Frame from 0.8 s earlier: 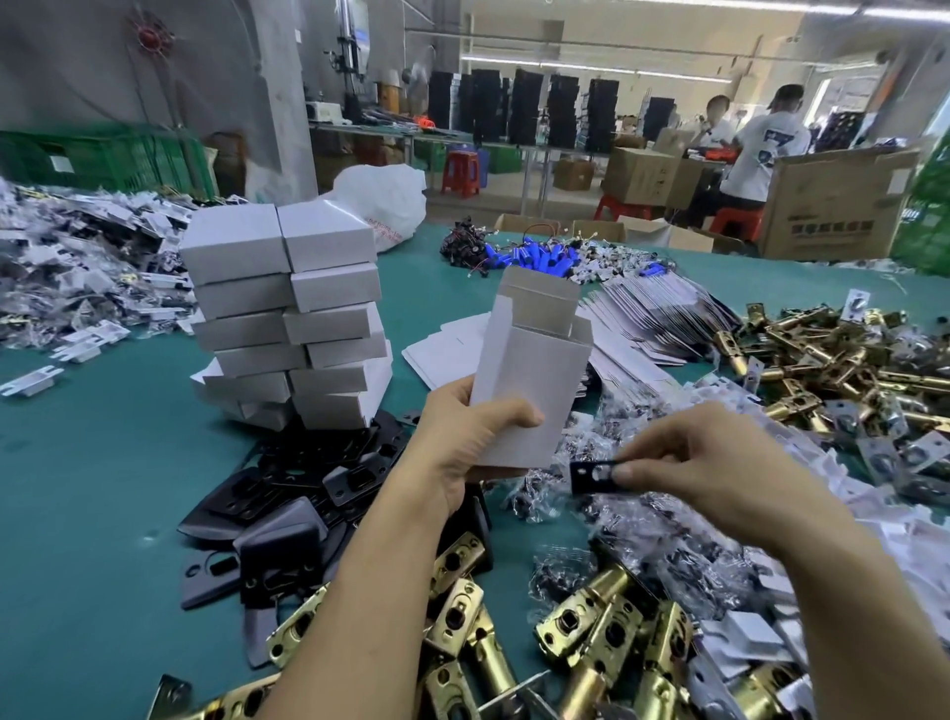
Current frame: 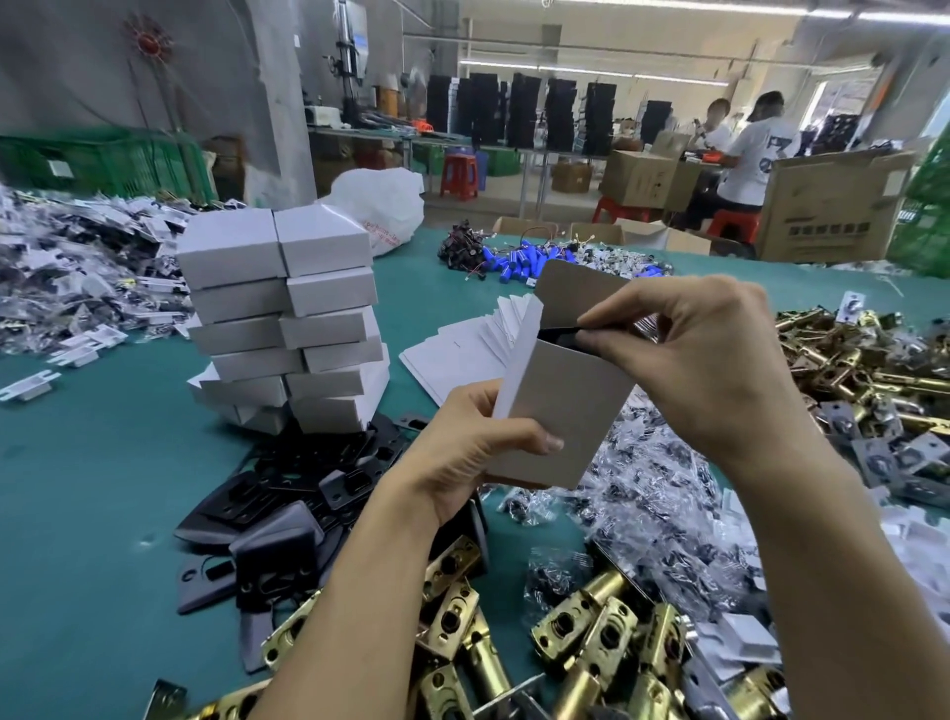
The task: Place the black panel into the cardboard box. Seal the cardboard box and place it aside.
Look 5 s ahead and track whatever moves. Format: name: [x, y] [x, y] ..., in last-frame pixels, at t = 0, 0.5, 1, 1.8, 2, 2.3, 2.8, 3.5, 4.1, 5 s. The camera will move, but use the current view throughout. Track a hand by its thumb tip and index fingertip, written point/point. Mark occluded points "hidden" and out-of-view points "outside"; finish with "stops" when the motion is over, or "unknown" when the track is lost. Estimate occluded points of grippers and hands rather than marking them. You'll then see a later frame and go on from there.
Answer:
small white cardboard box: [561, 407] [548, 396] [554, 402] [562, 414] [555, 404] [551, 402] [545, 392] [531, 378] [532, 397] [562, 439]
left hand: [559, 460]/[568, 420] [557, 443]/[561, 400] [557, 447]/[558, 399] [557, 469]/[568, 416] [554, 459]/[563, 408] [552, 454]/[558, 401] [550, 444]/[554, 384] [550, 418]/[542, 372] [553, 424]/[543, 402] [573, 476]/[568, 442]
right hand: [581, 332]/[578, 322] [606, 302]/[588, 314] [557, 349]/[579, 375] [578, 351]/[578, 365] [575, 328]/[574, 342] [571, 334]/[573, 345] [592, 320]/[567, 345] [565, 464]/[580, 439] [619, 398]/[616, 412] [596, 379]/[573, 431]

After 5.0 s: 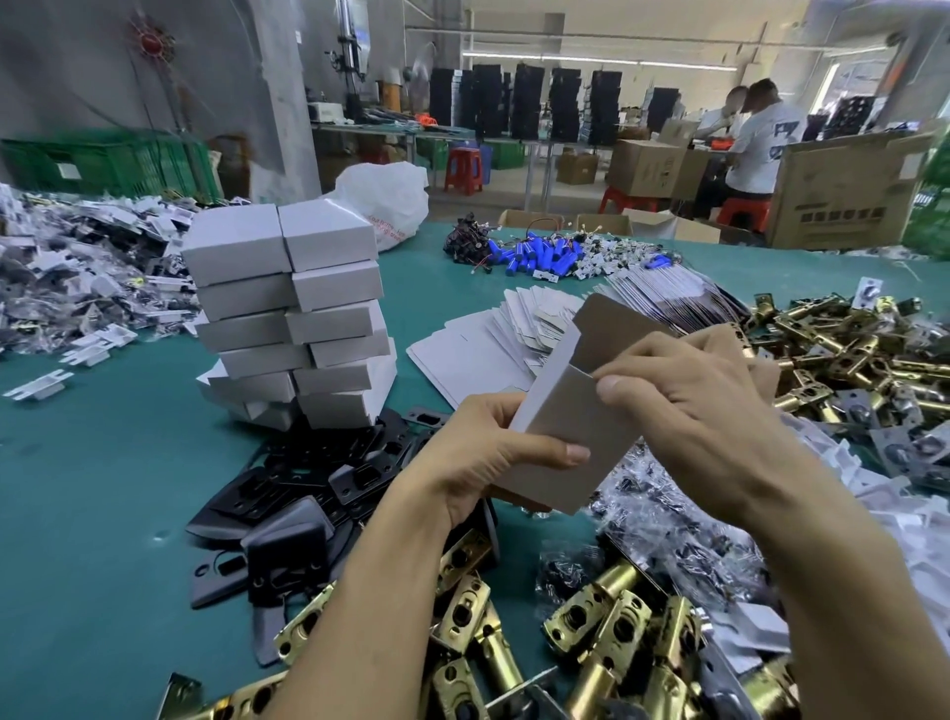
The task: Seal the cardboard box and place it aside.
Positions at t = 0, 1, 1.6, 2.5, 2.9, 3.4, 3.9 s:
small white cardboard box: [572, 430] [590, 465] [583, 467] [583, 465] [583, 462] [591, 360] [338, 190]
left hand: [584, 468]/[578, 433] [582, 431]/[582, 388] [581, 434]/[572, 403] [557, 391]/[572, 383] [564, 432]/[568, 389] [573, 383]/[572, 414] [338, 163]/[366, 215]
right hand: [606, 369]/[583, 422] [613, 424]/[592, 393] [604, 407]/[591, 390] [593, 413]/[589, 393] [595, 441]/[585, 407] [644, 366]/[676, 302] [556, 425]/[546, 392]

